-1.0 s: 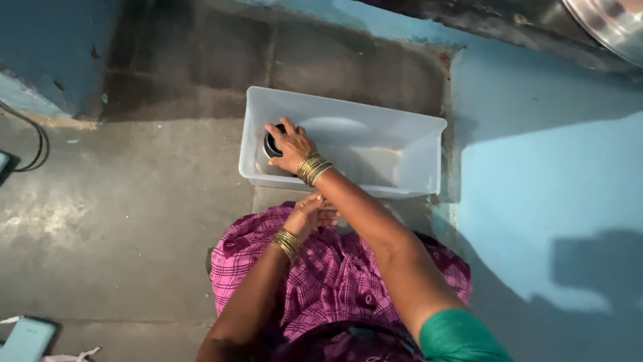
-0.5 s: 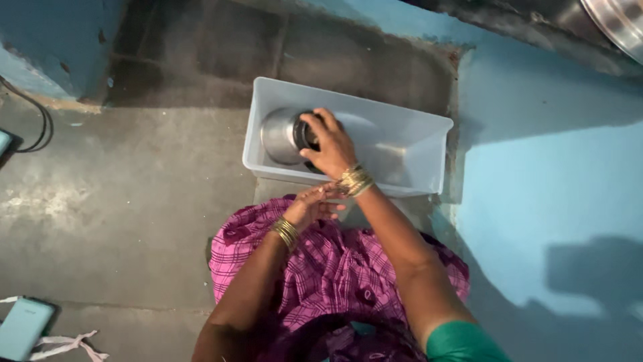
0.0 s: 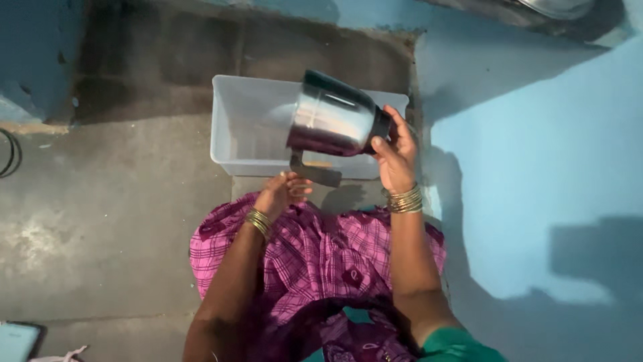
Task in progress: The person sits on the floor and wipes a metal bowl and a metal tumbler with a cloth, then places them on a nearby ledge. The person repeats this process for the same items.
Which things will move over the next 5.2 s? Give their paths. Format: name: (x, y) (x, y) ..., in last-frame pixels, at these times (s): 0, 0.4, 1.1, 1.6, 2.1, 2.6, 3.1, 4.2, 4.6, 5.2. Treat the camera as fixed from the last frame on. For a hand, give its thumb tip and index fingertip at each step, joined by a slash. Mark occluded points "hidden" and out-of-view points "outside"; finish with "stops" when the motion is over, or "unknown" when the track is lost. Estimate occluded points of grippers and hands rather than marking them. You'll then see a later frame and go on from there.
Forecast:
steel mixer jar with black handle: (337, 119) (322, 191) (339, 216) (316, 207) (322, 197) (317, 194) (317, 201) (327, 216) (317, 212) (307, 205)
left hand: (282, 169)/(299, 176) (262, 183)/(277, 188) (304, 223)/(303, 233) (288, 195)/(303, 205) (271, 193)/(278, 197) (240, 191)/(266, 162) (262, 187)/(284, 177) (278, 194)/(303, 188) (271, 192)/(293, 187) (255, 186)/(280, 183)
right hand: (371, 140)/(385, 106) (354, 209)/(365, 170) (350, 202)/(325, 167) (302, 254)/(304, 199) (365, 193)/(343, 177) (365, 195)/(335, 181) (303, 263)/(295, 224) (319, 232)/(312, 205) (312, 232)/(303, 208) (315, 254)/(300, 222)

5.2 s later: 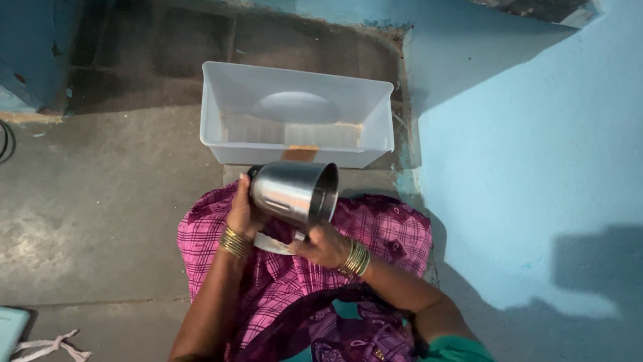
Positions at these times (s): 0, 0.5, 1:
steel mixer jar with black handle: (293, 193) (294, 180) (282, 194)
left hand: (242, 175)/(268, 173) (261, 183)/(258, 150) (269, 189)/(255, 149)
right hand: (300, 239)/(287, 209) (346, 173)/(320, 172) (324, 228)/(312, 201)

